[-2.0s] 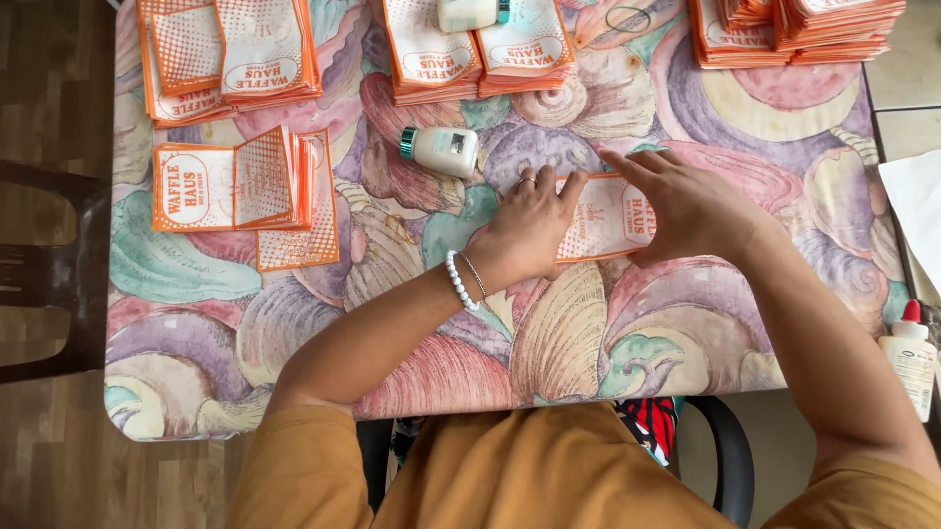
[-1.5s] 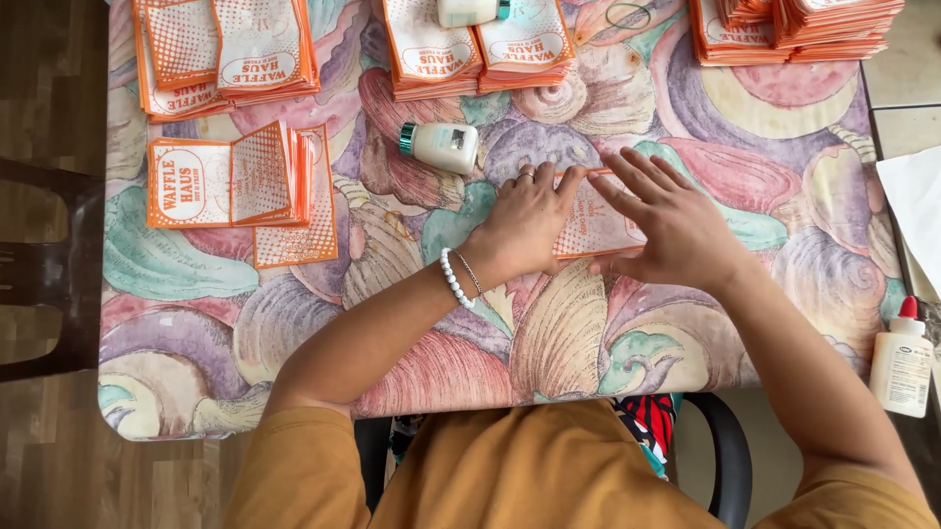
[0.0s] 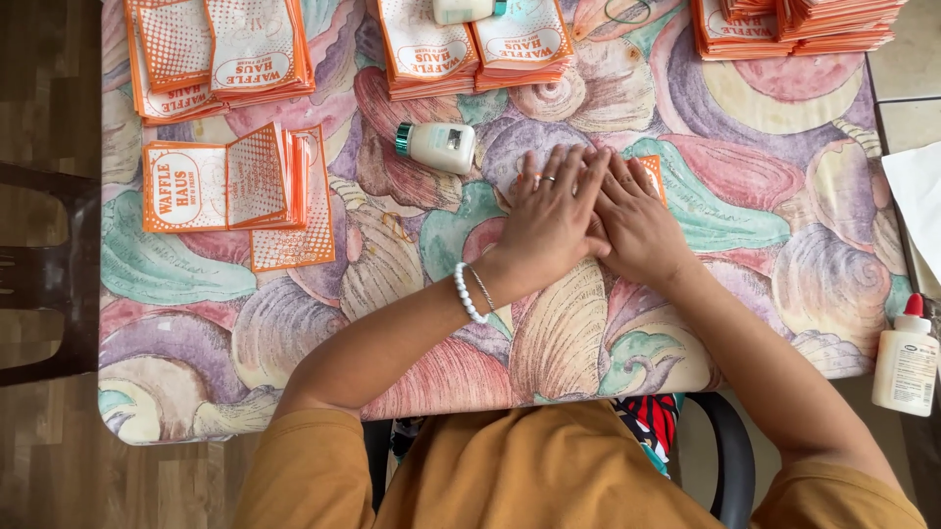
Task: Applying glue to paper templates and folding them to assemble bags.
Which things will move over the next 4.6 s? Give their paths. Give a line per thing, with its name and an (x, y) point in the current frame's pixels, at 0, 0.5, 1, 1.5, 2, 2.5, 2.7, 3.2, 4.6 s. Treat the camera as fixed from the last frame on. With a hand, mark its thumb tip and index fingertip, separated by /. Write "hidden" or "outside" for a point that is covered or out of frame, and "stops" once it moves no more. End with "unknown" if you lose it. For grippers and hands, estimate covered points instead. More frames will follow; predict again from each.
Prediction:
stack of orange and white paper bags: (257, 46) (257, 46) (257, 46) (257, 46) (257, 46) (258, 21) (264, 20) outside (557, 402)
left hand: (612, 248)/(606, 150) (598, 246)/(587, 176) (600, 277)/(593, 171) (156, 14)/outside (256, 43)/(215, 36) (268, 52)/(230, 35) (270, 49)/(228, 29) (284, 10)/outside (556, 458)/(549, 362)
right hand: (581, 215)/(575, 168) (589, 209)/(585, 159) (626, 262)/(608, 140) (641, 234)/(645, 105) (667, 229)/(689, 118) (680, 223)/(703, 123) (690, 222)/(715, 128) (702, 211)/(743, 123) (584, 365)/(599, 362)

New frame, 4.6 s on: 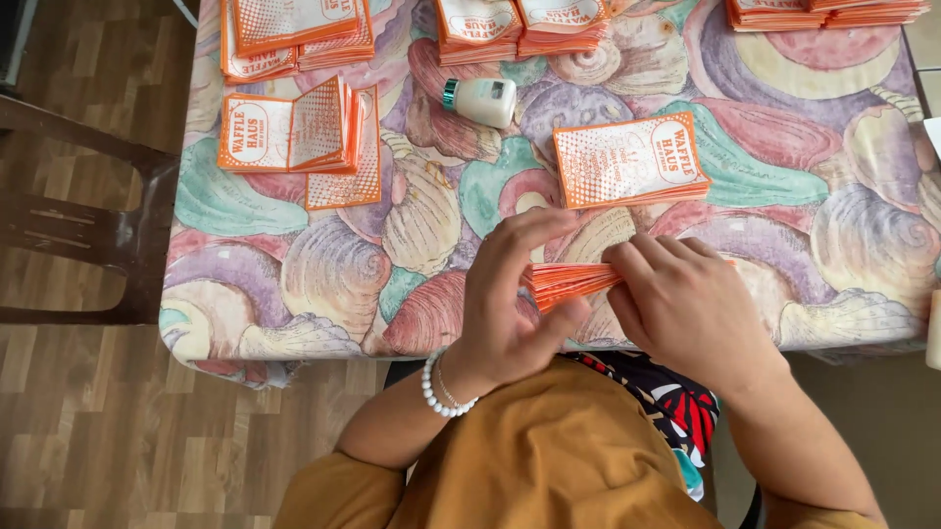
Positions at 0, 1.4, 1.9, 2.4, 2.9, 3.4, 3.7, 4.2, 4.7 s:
stack of orange and white paper bags: (581, 282) (608, 266) (607, 273) (609, 271) (608, 273) (608, 276) (608, 278) (600, 278) (595, 280)
left hand: (579, 299)/(574, 226) (557, 256)/(560, 242) (555, 252)/(558, 240) (569, 275)/(561, 251) (566, 270)/(558, 245) (565, 265)/(558, 242) (561, 254)/(557, 235) (557, 254)/(561, 240) (552, 240)/(557, 234)
right hand: (609, 279)/(624, 277) (615, 276)/(582, 274) (618, 301)/(591, 286) (617, 299)/(593, 283) (619, 303)/(594, 290) (619, 311)/(594, 298) (619, 313)/(597, 306) (598, 296)/(602, 301) (599, 297)/(596, 305)

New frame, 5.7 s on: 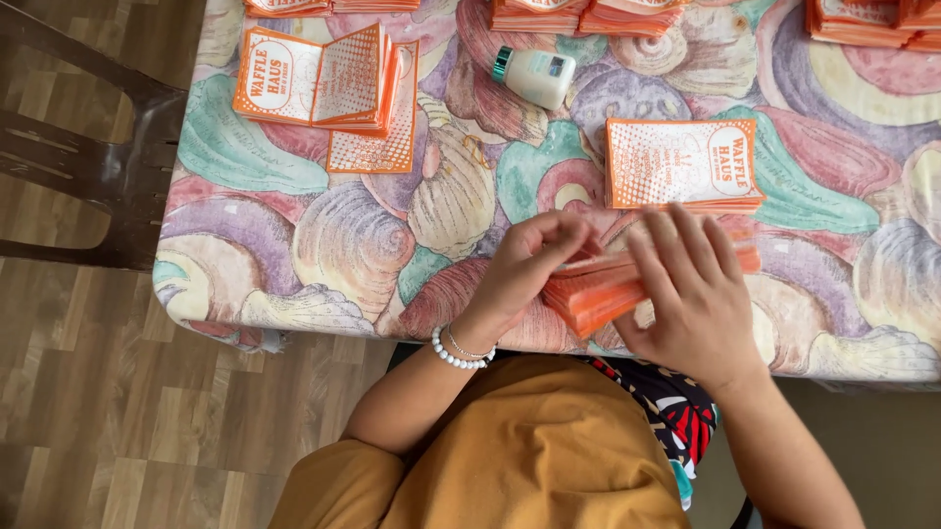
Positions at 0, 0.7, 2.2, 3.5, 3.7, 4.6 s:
stack of orange and white paper bags: (625, 279) (704, 287) (573, 263) (569, 262) (562, 267) (570, 266)
left hand: (586, 230)/(601, 237) (636, 267)/(687, 230) (507, 339)/(532, 249) (584, 292)/(556, 212) (578, 298)/(552, 219) (580, 335)/(514, 198)
right hand: (620, 286)/(630, 235) (652, 299)/(767, 217) (582, 313)/(578, 231) (552, 271)/(539, 220) (556, 268)/(541, 217) (569, 244)/(562, 225)

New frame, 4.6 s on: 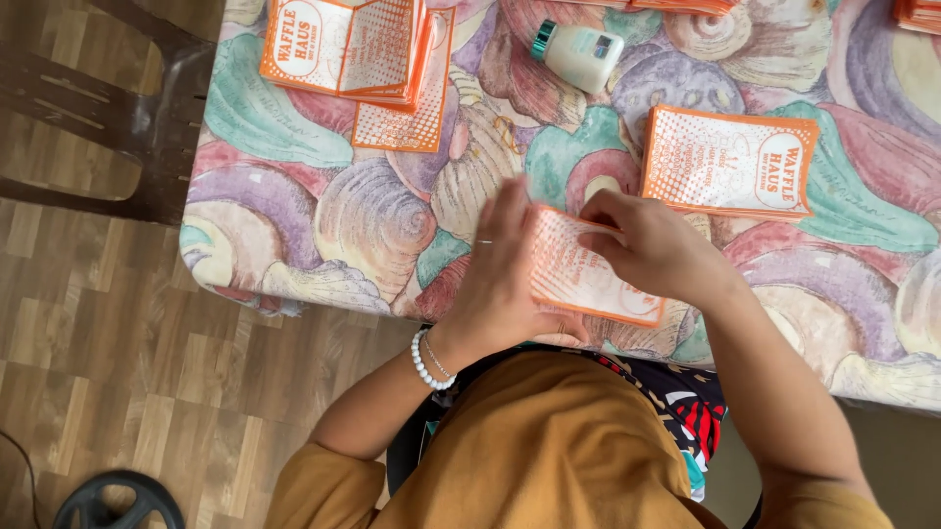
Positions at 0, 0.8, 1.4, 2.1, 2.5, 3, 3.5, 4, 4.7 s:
stack of orange and white paper bags: (591, 267) (668, 261) (670, 263) (679, 260) (619, 257) (544, 280) (533, 268) (536, 280) (543, 280)
orange and white paper bag: hidden hidden hidden hidden (720, 243) (645, 261) (606, 204) stops
orange and white paper bag: hidden hidden hidden hidden hidden hidden (626, 225) (667, 217) (667, 217)
left hand: (594, 340)/(540, 199) (631, 232)/(649, 231) (644, 219)/(667, 218) (687, 308)/(626, 185) (605, 256)/(589, 227) (521, 242)/(509, 222) (504, 249)/(492, 236) (514, 268)/(500, 249) (510, 258)/(502, 248)
right hand: (592, 242)/(587, 221) (730, 269)/(709, 241) (734, 256)/(715, 252) (756, 258)/(741, 246) (669, 268)/(683, 253) (628, 228)/(688, 180) (642, 262)/(661, 246) (613, 297)/(637, 270) (624, 311)/(631, 296)

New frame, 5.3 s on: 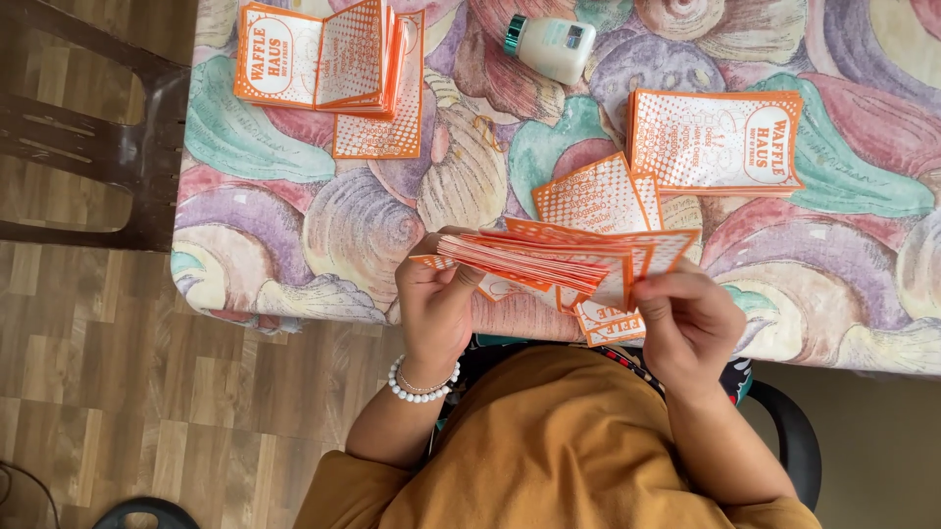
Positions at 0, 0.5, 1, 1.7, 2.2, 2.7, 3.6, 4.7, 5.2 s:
stack of orange and white paper bags: (522, 264) (514, 261) (462, 258) (486, 272) (510, 256) (527, 262) (517, 257) (524, 269) (473, 326)
orange and white paper bag: (659, 253) (617, 255) (628, 231) hidden hidden hidden hidden hidden hidden
orange and white paper bag: hidden hidden hidden (642, 237) (624, 324) (624, 324) hidden hidden hidden
orange and white paper bag: hidden hidden hidden hidden (635, 229) (616, 161) (616, 161) (616, 161) hidden
orange and white paper bag: hidden hidden hidden hidden hidden (618, 267) (597, 198) stops
orange and white paper bag: hidden hidden hidden hidden hidden hidden hidden (640, 224) (707, 192)
left hand: (486, 258)/(477, 251) (478, 254)/(467, 250) (426, 244)/(419, 222) (456, 259)/(446, 226) (487, 254)/(473, 249) (499, 261)/(484, 255) (488, 255)/(479, 253) (488, 252)/(484, 249) (373, 279)/(397, 278)
right hand: (643, 285)/(645, 297) (617, 284)/(633, 274) (665, 242)/(724, 193) (659, 243)/(686, 225) (667, 237)/(707, 193) (615, 274)/(643, 242) (638, 263)/(720, 189) (645, 258)/(698, 210) (742, 211)/(759, 205)

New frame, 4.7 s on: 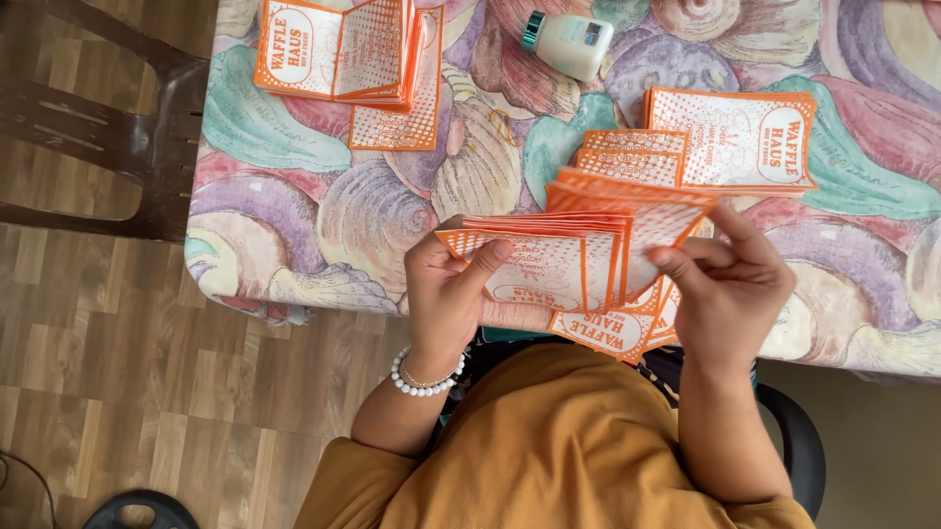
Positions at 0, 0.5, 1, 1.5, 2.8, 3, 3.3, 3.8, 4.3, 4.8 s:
stack of orange and white paper bags: (541, 257) (491, 311) (487, 353) (496, 364) (496, 363) (495, 363) (496, 362) (561, 304) (593, 313) (477, 380)
orange and white paper bag: (654, 217) (721, 188) (719, 189) (720, 193) (714, 192) (713, 192) (713, 193) (674, 227) (637, 259) (737, 205)
left hand: (506, 240)/(502, 237) (394, 261)/(417, 262) (395, 291)/(405, 296) (402, 305)/(408, 306) (399, 305)/(404, 306) (398, 304)/(404, 308) (400, 305)/(405, 306) (514, 278)/(522, 277) (553, 276)/(558, 272) (406, 303)/(420, 308)
right hand: (658, 251)/(712, 204) (756, 207)/(773, 201) (761, 203)/(771, 187) (761, 206)/(771, 188) (755, 204)/(764, 186) (754, 204)/(760, 188) (753, 205)/(761, 187) (690, 266)/(724, 247) (661, 286)/(668, 272) (793, 194)/(785, 169)

